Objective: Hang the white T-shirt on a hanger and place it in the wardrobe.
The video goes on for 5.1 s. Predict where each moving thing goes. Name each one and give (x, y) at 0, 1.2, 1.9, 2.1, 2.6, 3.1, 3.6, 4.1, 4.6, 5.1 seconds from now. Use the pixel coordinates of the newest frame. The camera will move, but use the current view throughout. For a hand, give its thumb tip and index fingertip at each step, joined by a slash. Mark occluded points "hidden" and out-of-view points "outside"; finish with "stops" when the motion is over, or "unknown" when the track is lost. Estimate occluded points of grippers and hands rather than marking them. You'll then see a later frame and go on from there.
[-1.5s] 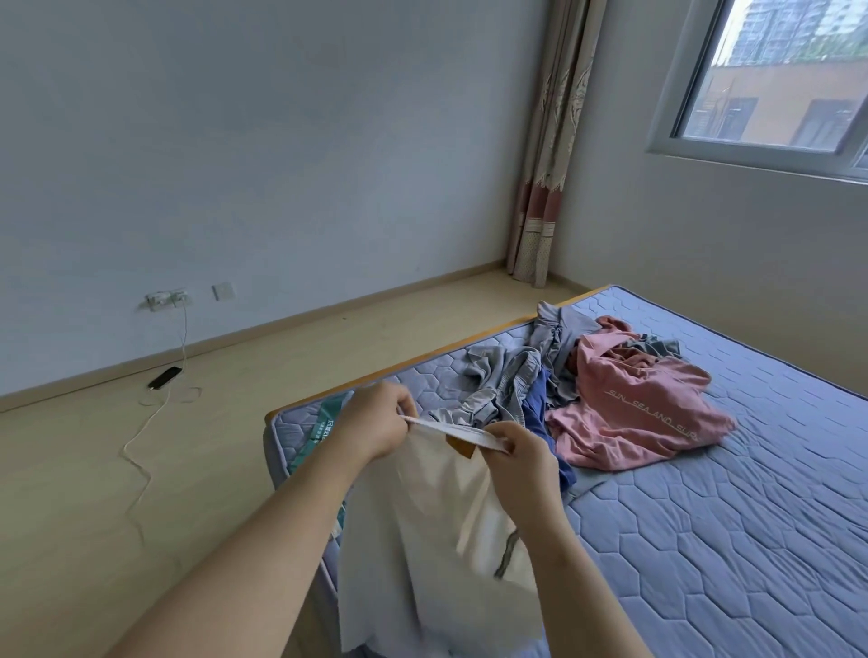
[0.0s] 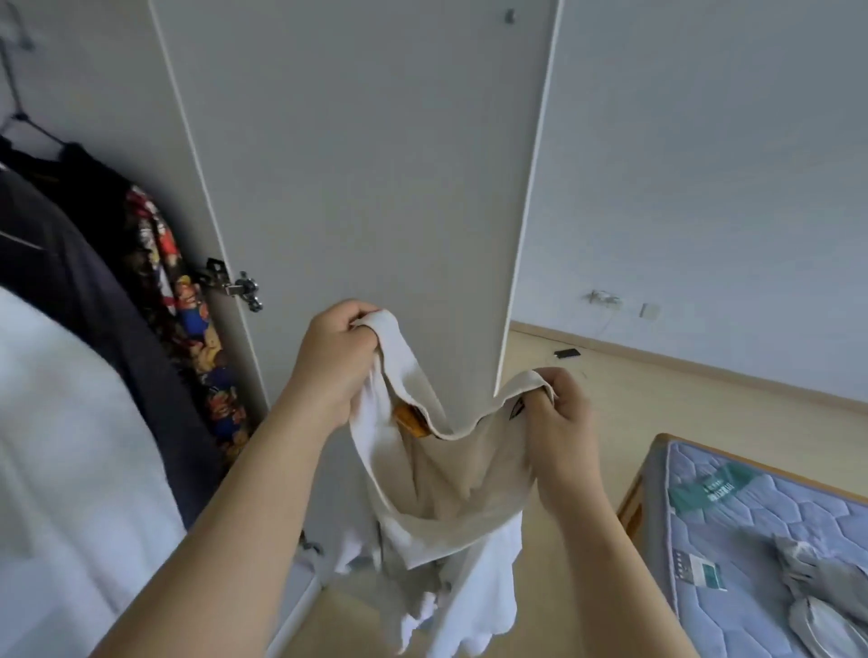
white T-shirt: (441, 522) outside outside outside outside outside outside outside outside outside
right hand: (536, 393)/(516, 385) outside outside outside outside outside outside/(3, 623) outside outside outside/(9, 533)

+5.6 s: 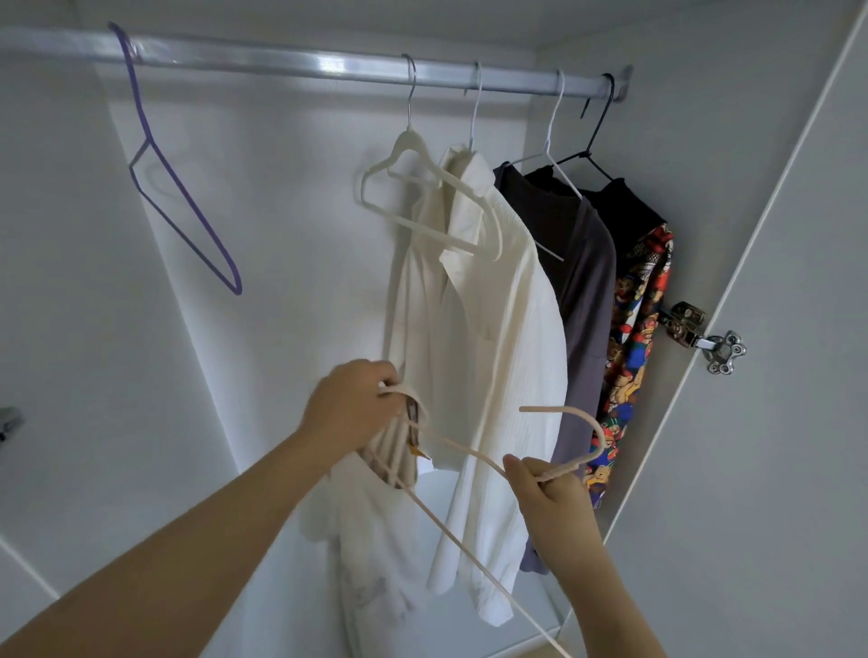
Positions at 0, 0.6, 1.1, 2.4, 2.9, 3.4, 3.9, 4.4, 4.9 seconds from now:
white T-shirt: (380, 543) (418, 549) (401, 553) (368, 529) (393, 552) (426, 560) (431, 565) (417, 543) (426, 478)
peach hanger: (481, 488) (499, 466) (515, 406) (357, 355) (422, 393) (456, 386) (455, 391) (424, 361) (358, 304)
left hand: (397, 386)/(398, 390) (474, 442)/(463, 431) (453, 393)/(432, 399) (293, 348)/(291, 357) (360, 374)/(351, 394) (388, 377)/(371, 398) (387, 412)/(355, 422) (354, 362)/(352, 379) (313, 331)/(332, 324)
right hand: (507, 456)/(537, 506) (501, 427)/(530, 479) (453, 428)/(461, 415) (555, 461)/(552, 476) (525, 435)/(508, 436) (494, 394)/(518, 410) (501, 399)/(533, 413) (505, 409)/(548, 430) (427, 370)/(421, 383)

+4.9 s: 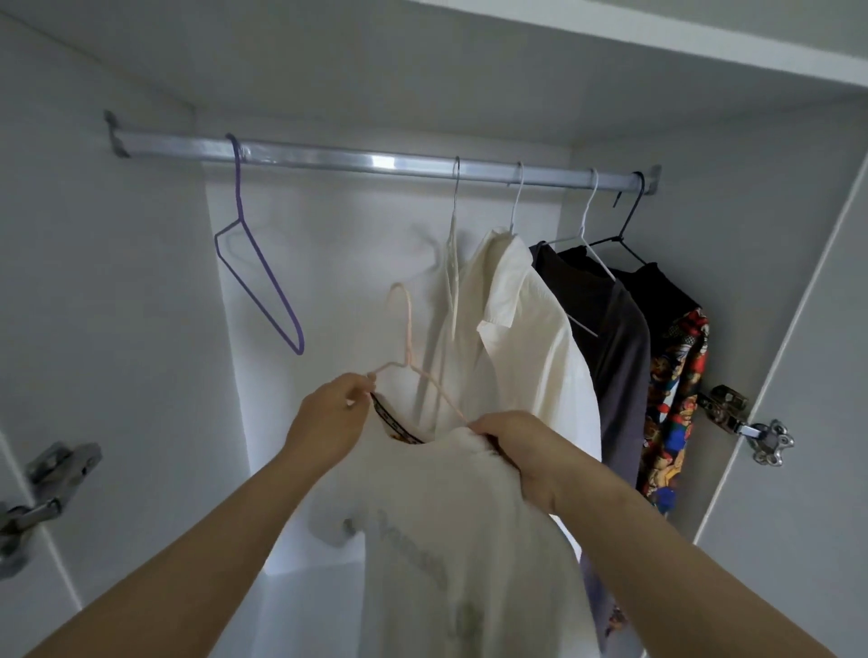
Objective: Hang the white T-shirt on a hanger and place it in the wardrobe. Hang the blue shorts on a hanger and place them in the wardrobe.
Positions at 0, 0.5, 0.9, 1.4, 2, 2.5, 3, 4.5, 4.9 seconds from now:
white T-shirt: (461, 549) (404, 388) (391, 365) (405, 396) (405, 396) hidden hidden hidden hidden
peach hanger: (410, 373) (393, 189) (384, 212) (390, 206) hidden hidden hidden hidden hidden
left hand: (362, 392)/(379, 386) (351, 226)/(365, 230) (334, 218)/(341, 221) (431, 233)/(441, 235) outside unknown
right hand: (467, 439)/(461, 452) (424, 254)/(403, 253) (415, 265)/(401, 262) (457, 261)/(456, 263) outside unknown

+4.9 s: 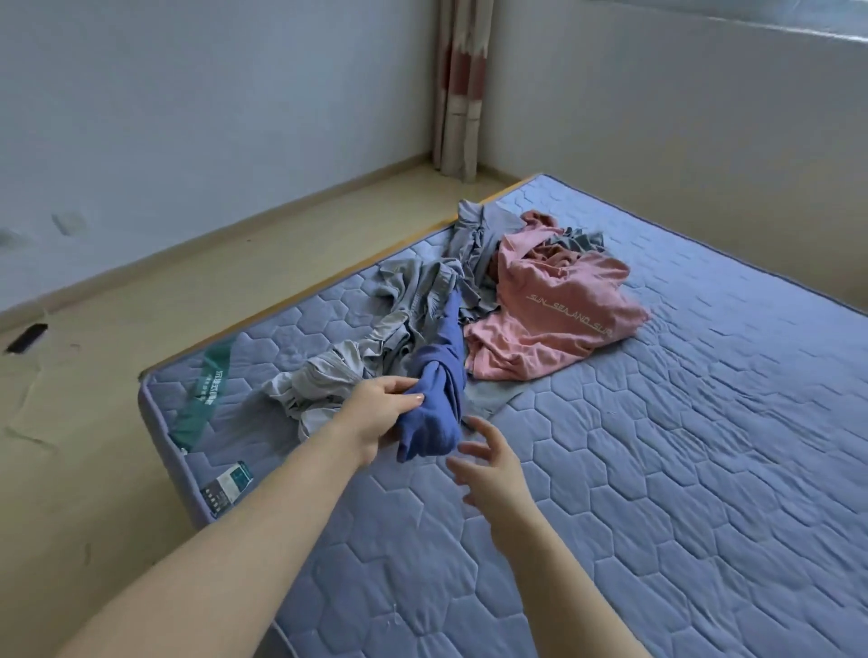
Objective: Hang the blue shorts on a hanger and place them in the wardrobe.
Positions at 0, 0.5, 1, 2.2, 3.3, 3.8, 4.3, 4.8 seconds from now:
blue shorts: (437, 387) (362, 451) (362, 573) (340, 582) (261, 560) outside hidden hidden
left hand: (423, 398)/(432, 388) (272, 399)/(295, 346) (333, 505)/(345, 473) (291, 495)/(289, 423) outside outside unknown
right hand: (449, 461)/(457, 420) (386, 440)/(360, 465) (366, 455)/(342, 462) (329, 485)/(299, 497) (388, 478)/(364, 473) outside unknown

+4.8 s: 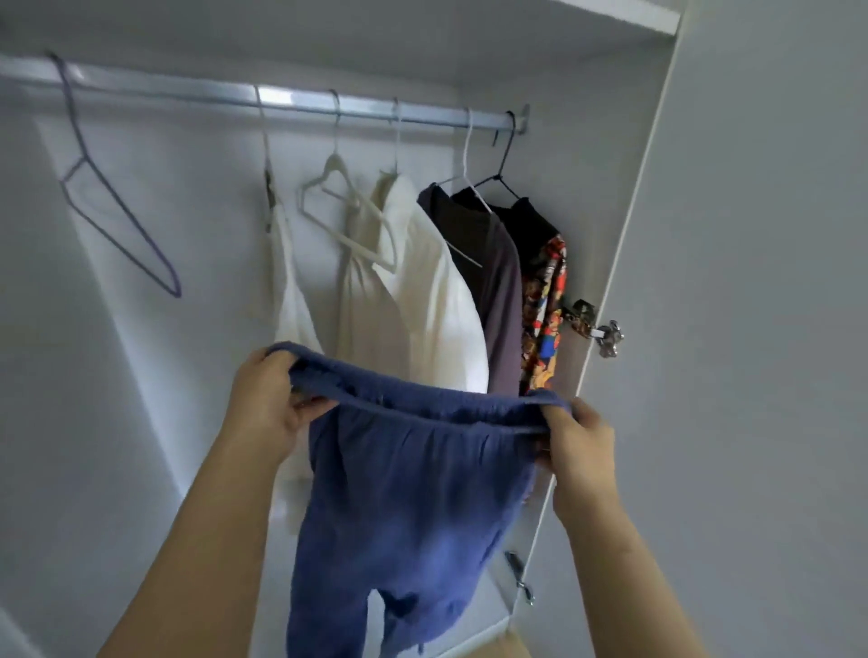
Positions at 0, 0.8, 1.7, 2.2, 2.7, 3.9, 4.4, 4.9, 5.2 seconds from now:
blue shorts: (407, 495) (258, 423) (148, 466) (77, 494) (109, 524) (350, 535) (254, 554) (217, 544) (263, 542)
purple hanger: (111, 206) (111, 206) (111, 206) (101, 194) (124, 225) (311, 419) (375, 430) (345, 452) (358, 450)
left hand: (296, 352)/(308, 343) (193, 264)/(200, 261) unknown
right hand: (538, 405)/(527, 397) (378, 223)/(377, 209) (274, 193)/(262, 173) (150, 240)/(148, 247) (205, 283)/(198, 307) (334, 421)/(327, 401) (383, 408)/(376, 412) (365, 436)/(358, 449) (373, 419)/(368, 432)

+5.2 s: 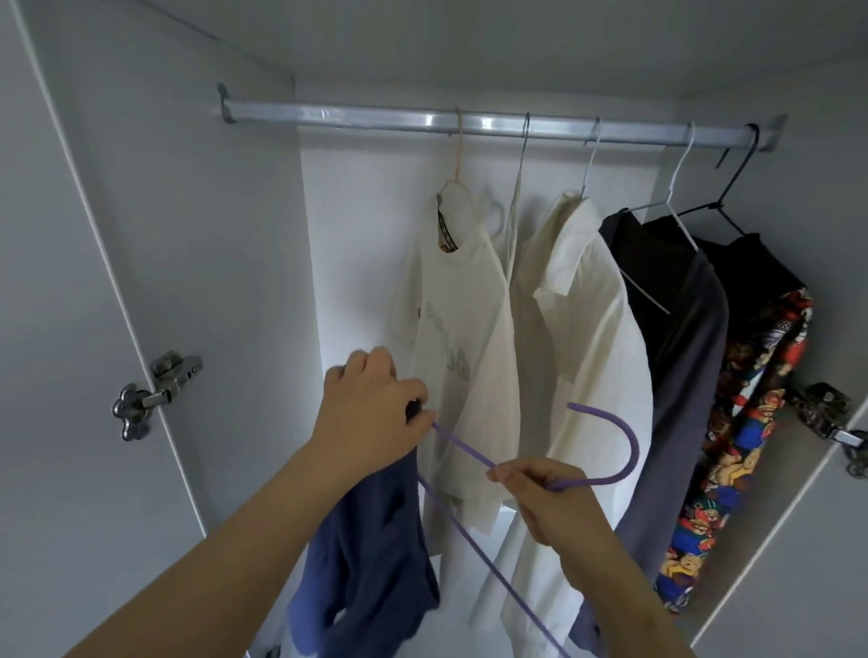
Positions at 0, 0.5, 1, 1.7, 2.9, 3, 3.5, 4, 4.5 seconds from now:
blue shorts: (369, 549) (402, 543) (435, 583) (430, 533) (469, 547) (480, 565) (487, 582) (472, 535) (455, 506)
purple hanger: (475, 495) (540, 459) (633, 480) (535, 381) (522, 405) (531, 422) (496, 448) (473, 383) (432, 346)
left hand: (434, 393)/(420, 397) (447, 399)/(445, 412) (492, 422)/(494, 434) (398, 350)/(401, 356) (388, 403)/(408, 409) (392, 412)/(412, 417) (426, 394)/(441, 400) (378, 383)/(403, 387) (340, 353)/(361, 347)
right hand: (498, 464)/(490, 477) (564, 430)/(598, 413) (465, 460)/(462, 462) (505, 527)/(549, 557) (592, 438)/(603, 440) (573, 441)/(574, 452) (544, 460)/(547, 485) (597, 429)/(610, 471) (566, 408)/(565, 423)

